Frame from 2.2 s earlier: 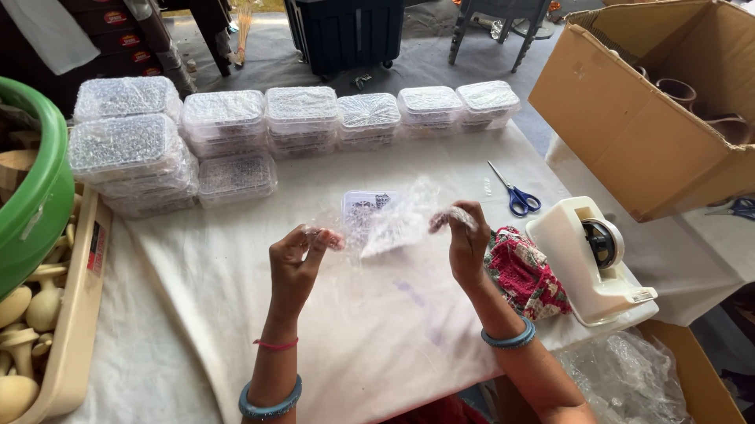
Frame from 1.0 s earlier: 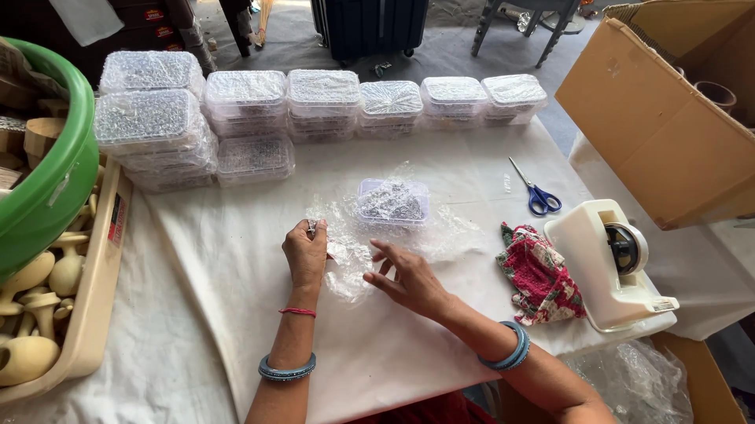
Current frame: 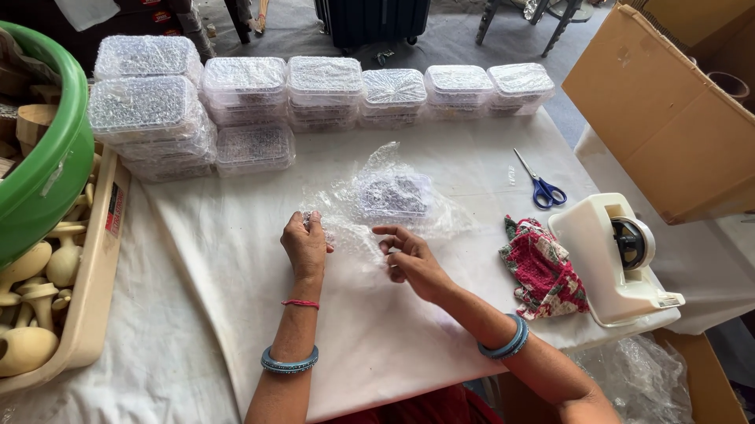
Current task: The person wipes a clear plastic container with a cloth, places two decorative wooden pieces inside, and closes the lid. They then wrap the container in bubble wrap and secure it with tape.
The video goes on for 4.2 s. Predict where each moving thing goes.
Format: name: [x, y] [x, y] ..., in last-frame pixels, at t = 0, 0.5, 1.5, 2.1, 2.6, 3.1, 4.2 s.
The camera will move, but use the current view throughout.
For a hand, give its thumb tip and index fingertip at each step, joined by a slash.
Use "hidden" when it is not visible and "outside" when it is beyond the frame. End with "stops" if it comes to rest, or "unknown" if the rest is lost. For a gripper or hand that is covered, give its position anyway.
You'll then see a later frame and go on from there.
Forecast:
sheet of bubble wrap: [377, 218] [381, 215] [382, 253] [350, 247] [373, 257] [366, 265] [374, 267]
left hand: [317, 210]/[319, 225] [313, 208]/[316, 221] [345, 231]/[344, 228] [309, 225]/[299, 235] [352, 229]/[348, 192] [389, 231]/[385, 227] [383, 188]/[371, 161]
right hand: [390, 261]/[375, 232] [383, 271]/[379, 234] [411, 242]/[411, 224] [395, 269]/[388, 253] [416, 251]/[410, 247] [401, 240]/[413, 223] [407, 250]/[399, 231]

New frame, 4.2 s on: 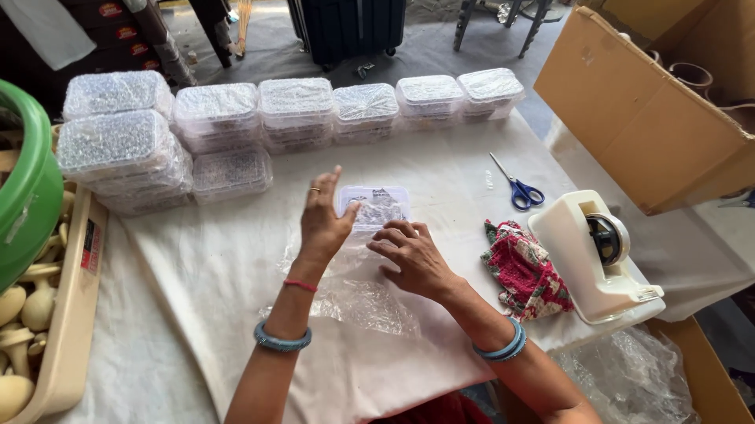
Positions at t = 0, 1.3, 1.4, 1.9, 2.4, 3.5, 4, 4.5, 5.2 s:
clear plastic container with wooden pieces: [375, 208] [375, 208] [375, 208] [375, 208] [421, 180] [424, 190] [424, 190] [426, 191] [362, 228]
sheet of bubble wrap: [352, 280] [357, 278] [361, 280] [369, 273] [374, 253] [372, 260] [373, 255] [374, 259] [377, 260]
left hand: [355, 201]/[341, 175] [361, 285]/[351, 253] [361, 289]/[352, 250] [366, 273]/[370, 235] [350, 229]/[343, 211] [370, 284]/[366, 236] [368, 294]/[366, 250] [357, 299]/[366, 252] [363, 295]/[364, 253]
right hand: [384, 261]/[373, 243] [409, 218]/[411, 209] [409, 210]/[420, 190] [417, 208]/[426, 179] [398, 216]/[402, 208] [380, 243]/[380, 215] [400, 224]/[401, 207] [423, 217]/[454, 178] [382, 237]/[377, 215]

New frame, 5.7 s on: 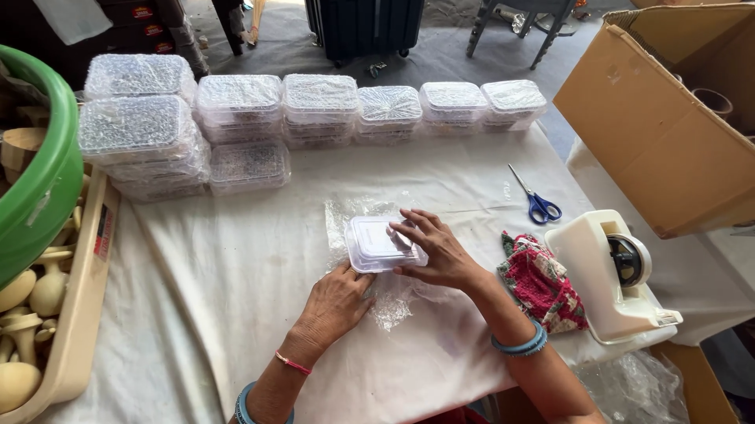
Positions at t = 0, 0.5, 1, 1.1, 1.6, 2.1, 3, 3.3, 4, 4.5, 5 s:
clear plastic container with wooden pieces: [385, 243] [387, 228] [388, 232] [390, 228] [390, 228] [390, 228] [387, 225] [392, 225] stops
sheet of bubble wrap: [388, 269] [390, 260] [385, 257] [386, 258] [393, 238] [410, 211] [397, 233] stops
left hand: [371, 302]/[369, 273] [374, 303]/[375, 276] [334, 236]/[330, 235] [333, 224]/[324, 219] [350, 190]/[345, 194] [413, 257]/[401, 217] [415, 272]/[426, 240] stops
right hand: [396, 271]/[390, 225] [392, 258]/[402, 207] [398, 251]/[401, 208] [413, 221]/[419, 191] [437, 184]/[437, 187] [455, 210]/[454, 211] [442, 230]/[439, 225] [450, 224]/[450, 219] [444, 233]/[444, 228] [446, 247]/[441, 232] [459, 243]/[454, 239]

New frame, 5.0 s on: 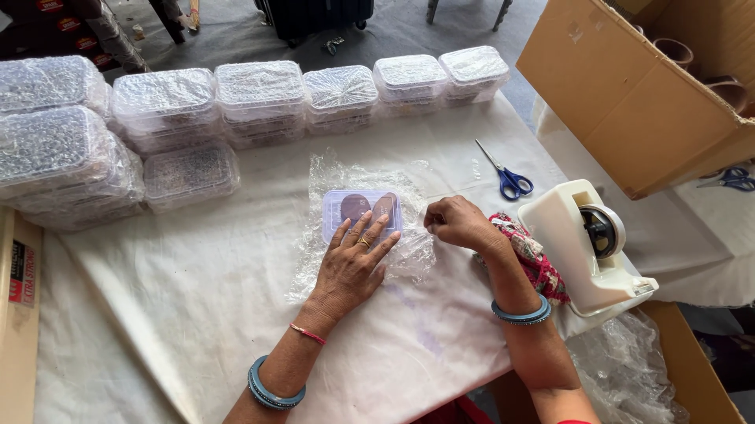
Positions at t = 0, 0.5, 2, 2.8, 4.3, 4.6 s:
sheet of bubble wrap: [366, 228] [366, 230] [364, 245] stops
left hand: [385, 266]/[398, 232] [385, 268]/[403, 234] [299, 257]/[317, 229] [350, 310]/[339, 265] [337, 296]/[344, 285] [333, 295]/[339, 285]
right hand: [433, 230]/[427, 226] [413, 230]/[415, 228] [418, 269]/[407, 245] [367, 287]/[368, 273] [380, 245]/[380, 199] [378, 250]/[376, 203]

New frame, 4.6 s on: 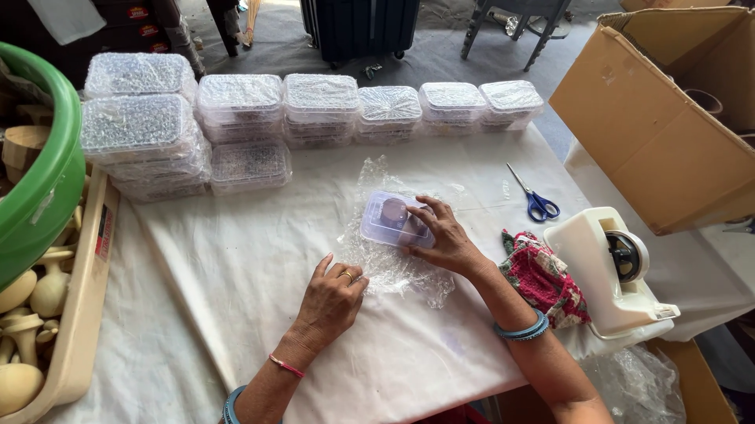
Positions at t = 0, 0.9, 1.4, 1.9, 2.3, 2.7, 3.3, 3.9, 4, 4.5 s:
clear plastic container with wooden pieces: [399, 220] [408, 226] [405, 225] [407, 222] [413, 226] [408, 222] [415, 217] [411, 221] [409, 221] [403, 224]
sheet of bubble wrap: [394, 247] [404, 217] [398, 217] [401, 217] [408, 217] [408, 213] [413, 213] [404, 216] [403, 216] [395, 216]
left hand: [360, 289]/[366, 281] [395, 205]/[397, 188] [382, 297]/[386, 224] [368, 272]/[380, 252] [401, 217]/[395, 209] [394, 205]/[381, 178] [423, 252]/[419, 223] [423, 257]/[419, 223] [419, 253]/[419, 224] [397, 247]/[425, 221]
right hand: [405, 253]/[407, 209] [405, 223]/[416, 219] [406, 224]/[414, 220] [405, 223]/[416, 215] [420, 215]/[433, 185] [404, 236]/[398, 210] [455, 193]/[466, 177] [432, 202]/[430, 199] [429, 214]/[428, 209] [433, 242]/[427, 232]

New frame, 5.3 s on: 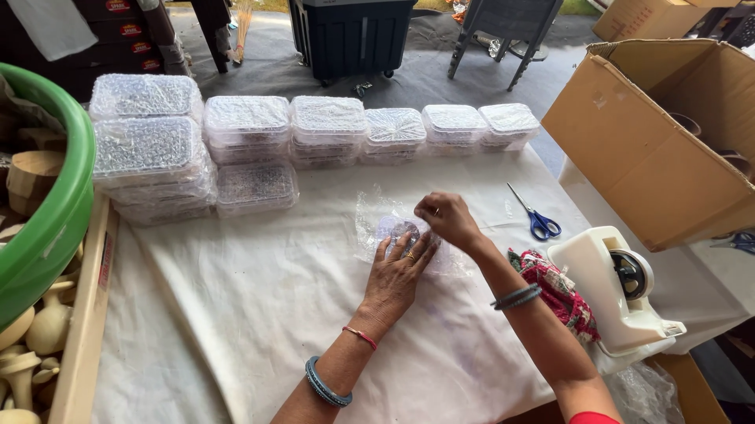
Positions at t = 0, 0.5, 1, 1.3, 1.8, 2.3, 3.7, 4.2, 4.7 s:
clear plastic container with wooden pieces: [408, 240] [410, 244] [412, 246] [413, 244] [409, 246] [412, 240] [410, 246] [411, 250] [421, 253]
sheet of bubble wrap: [403, 236] [404, 238] [409, 239] [409, 236] [405, 241] [408, 234] [407, 240] [414, 249] [419, 251]
left hand: [409, 268]/[434, 243] [409, 267]/[429, 244] [407, 269]/[433, 245] [407, 269]/[434, 245] [406, 268]/[430, 243] [411, 268]/[428, 241] [417, 260]/[413, 237] [394, 238]/[396, 221] [404, 244]/[397, 234]
right hand: [417, 213]/[419, 212] [434, 252]/[423, 233] [449, 239]/[444, 236] [415, 203]/[412, 202] [397, 217]/[398, 215] [391, 204]/[392, 202] [403, 228]/[400, 225] [435, 228]/[431, 218] [423, 242]/[428, 220]

